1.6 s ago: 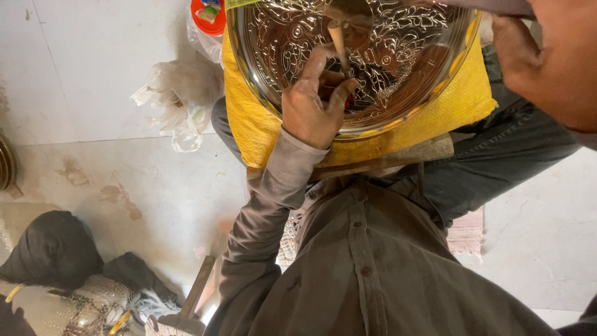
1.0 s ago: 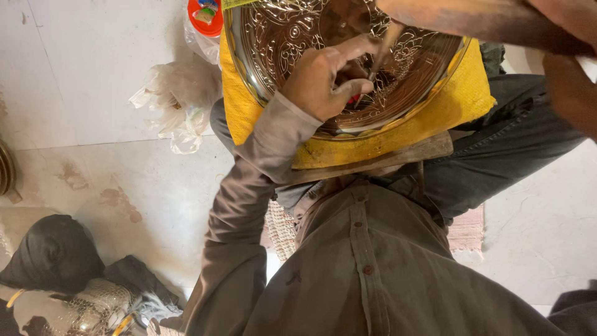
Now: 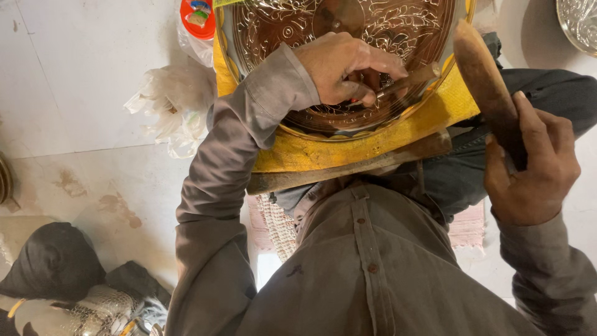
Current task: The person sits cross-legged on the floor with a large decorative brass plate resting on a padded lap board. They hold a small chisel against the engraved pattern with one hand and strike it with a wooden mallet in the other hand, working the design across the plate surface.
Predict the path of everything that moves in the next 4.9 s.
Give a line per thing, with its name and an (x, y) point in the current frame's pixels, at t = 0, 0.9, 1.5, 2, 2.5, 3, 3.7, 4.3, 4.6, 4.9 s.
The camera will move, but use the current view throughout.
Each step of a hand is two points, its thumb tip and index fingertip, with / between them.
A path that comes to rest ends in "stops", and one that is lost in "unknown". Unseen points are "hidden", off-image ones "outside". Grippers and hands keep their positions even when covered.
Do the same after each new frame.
small wooden-handled chisel: (403, 84) (365, 44) (307, 74) (305, 78) (304, 93) (299, 89) (300, 87) (340, 45) (424, 79) (425, 99)
flat wooden mallet stick: (492, 93) (490, 10) (420, 26) (364, 43) (280, 67) (246, 76) (316, 40) (518, 46) (504, 77) (474, 116)
left hand: (363, 93)/(401, 72) (362, 76)/(367, 47) (329, 89)/(303, 76) (326, 87)/(284, 72) (327, 97)/(290, 82) (331, 89)/(293, 74) (323, 86)/(299, 77) (357, 76)/(349, 34) (399, 96)/(431, 65) (387, 107)/(425, 87)
right hand: (498, 138)/(515, 104) (528, 39)/outside (487, 24)/outside unknown

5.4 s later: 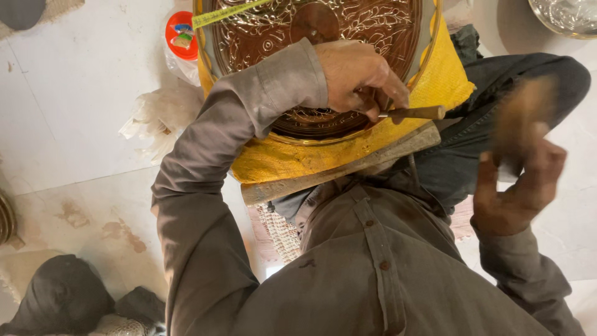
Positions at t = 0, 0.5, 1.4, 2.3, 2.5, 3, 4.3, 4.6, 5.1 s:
small wooden-handled chisel: (407, 113) (409, 118) (403, 115) (398, 115) (398, 116) (398, 116) (381, 74) (389, 90) (386, 98)
flat wooden mallet stick: (519, 126) (480, 137) (501, 144) (496, 146) (511, 153) (529, 145) (521, 52) (496, 86) (464, 102)
left hand: (372, 115)/(405, 107) (375, 117)/(397, 114) (369, 117)/(388, 116) (364, 117)/(394, 107) (362, 116)/(396, 107) (363, 116)/(392, 104) (361, 99)/(370, 72) (362, 110)/(377, 83) (359, 106)/(381, 83)
right hand: (487, 153)/(526, 131) (481, 173)/(513, 147) (482, 172)/(513, 148) (478, 175)/(516, 156) (473, 174)/(520, 155) (477, 166)/(514, 145) (494, 102)/(513, 57) (494, 123)/(525, 80) (480, 145)/(493, 108)

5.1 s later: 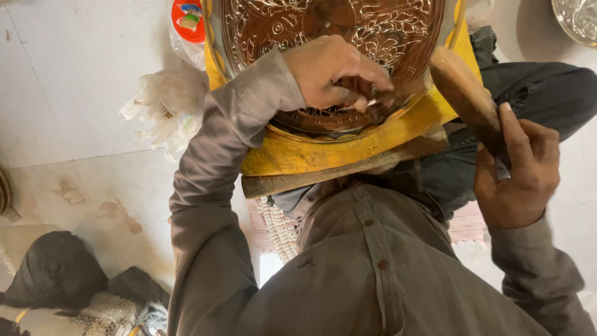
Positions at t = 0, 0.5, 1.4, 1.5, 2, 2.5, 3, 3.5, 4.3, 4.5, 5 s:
small wooden-handled chisel: (394, 95) (293, 25) (261, 10) (258, 6) (243, 3) outside (225, 40) (233, 40) (248, 41) (250, 23) (295, 50)
flat wooden mallet stick: (473, 105) (472, 101) (469, 78) (462, 88) (461, 81) (467, 73) outside (459, 25) (493, 12) (471, 30) (472, 40)
large engraved brass plate: (330, 26) (330, 26) (330, 26) (330, 26) (330, 26) (337, 17) (336, 9) (337, 17) (358, 21) (353, 21) (351, 18)
left hand: (366, 102)/(390, 80) (300, 39)/(291, 9) (271, 18)/outside (266, 13)/outside outside outside (249, 39)/(227, 28) outside (280, 43)/(257, 26) (274, 34)/(256, 28) (343, 113)/(272, 67)
right hand: (484, 149)/(501, 114) (478, 140)/(505, 101) (470, 121)/(501, 90) (467, 129)/(491, 100) (452, 125)/(475, 94) (459, 122)/(479, 94) outside (426, 83)/(452, 65) (454, 70)/(488, 53) (439, 91)/(471, 76) (443, 96)/(477, 85)

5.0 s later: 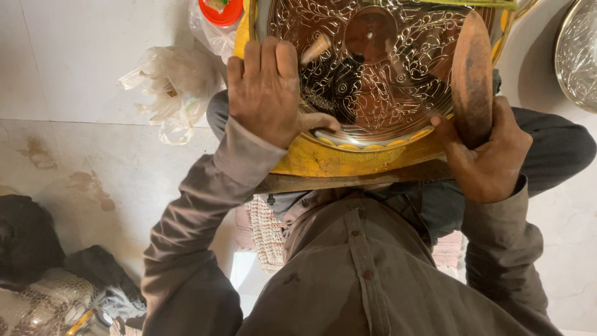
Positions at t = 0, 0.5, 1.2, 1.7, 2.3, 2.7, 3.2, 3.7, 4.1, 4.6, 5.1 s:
small wooden-handled chisel: (308, 53) (286, 54) (255, 55) (317, 43) (337, 39) (333, 40) (321, 37) (316, 35) (308, 37) (306, 41) (304, 48)
flat wooden mallet stick: (472, 79) (468, 81) (479, 81) (432, 54) (433, 42) (470, 8) outside hidden hidden hidden hidden
left hand: (343, 124)/(282, 66) (302, 68)/outside (289, 68)/(265, 59) (326, 54)/(315, 37) (333, 66)/(334, 38) (330, 59)/(333, 35) (322, 63)/(320, 27) (318, 68)/(309, 31) (316, 70)/(299, 33) (314, 72)/(298, 36) (316, 76)/(292, 40)
right hand: (438, 125)/(469, 121) (433, 121)/(467, 121) (442, 126)/(483, 110) (479, 95)/(487, 50) (482, 71)/(492, 26) (490, 27)/(490, 6) (477, 7)/(471, 6) (483, 6)/(480, 5) (486, 4)/(483, 2) (480, 11)/(477, 9) (478, 12)/(475, 10)

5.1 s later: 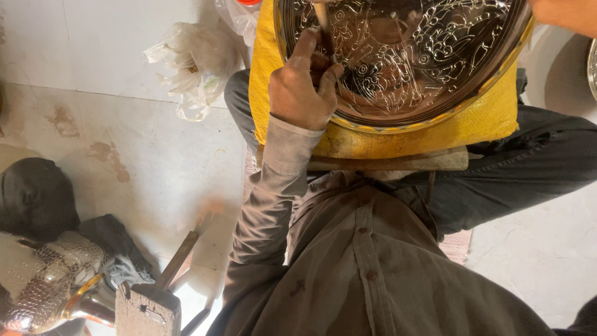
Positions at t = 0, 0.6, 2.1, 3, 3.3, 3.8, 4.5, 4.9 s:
small wooden-handled chisel: (326, 37) (323, 44) (318, 68) (320, 75) (321, 78) (323, 78) (351, 46) (346, 45)
flat wooden mallet stick: hidden (326, 6) hidden (292, 13) (337, 21) (338, 19) (447, 38) (448, 29)
left hand: (335, 67)/(315, 28) (335, 71)/(315, 40) (335, 83)/(316, 69) (343, 88)/(321, 83) (343, 89)/(322, 84) (347, 89)/(324, 84) (349, 69)/(349, 41) (346, 71)/(341, 37)
right hand: (511, 12)/(508, 10) (509, 11)/(506, 9) (501, 15)/(499, 13) (488, 19)/(491, 13) (488, 19)/(492, 13) (506, 23)/(503, 13) (495, 65)/(493, 21) (504, 63)/(497, 24)

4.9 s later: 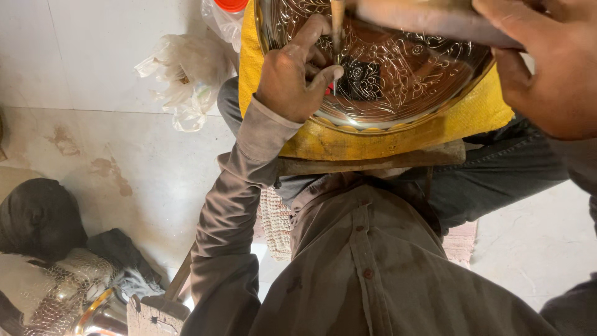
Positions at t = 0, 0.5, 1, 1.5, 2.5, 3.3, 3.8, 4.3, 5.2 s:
small wooden-handled chisel: (337, 42) (349, 42) (372, 50) (375, 60) (389, 111) (389, 105) (382, 70) (343, 41) (328, 36)
flat wooden mallet stick: (438, 19) (529, 18) (536, 62) (509, 73) (461, 144) (479, 144) (526, 80) (465, 14) (524, 10)
left hand: (339, 68)/(331, 35) (345, 66)/(350, 31) (359, 74)/(379, 39) (361, 80)/(383, 43) (358, 111)/(392, 101) (360, 109)/(395, 95) (357, 85)/(374, 65) (336, 70)/(336, 46) (327, 65)/(323, 35)
right hand: (499, 48)/(489, 9) (516, 42)/(506, 21) (515, 86)/(549, 33) (498, 121)/(521, 73) (461, 186)/(494, 164) (463, 181)/(502, 163) (503, 125)/(519, 83) (518, 42)/(521, 22) (491, 26)/(485, 18)

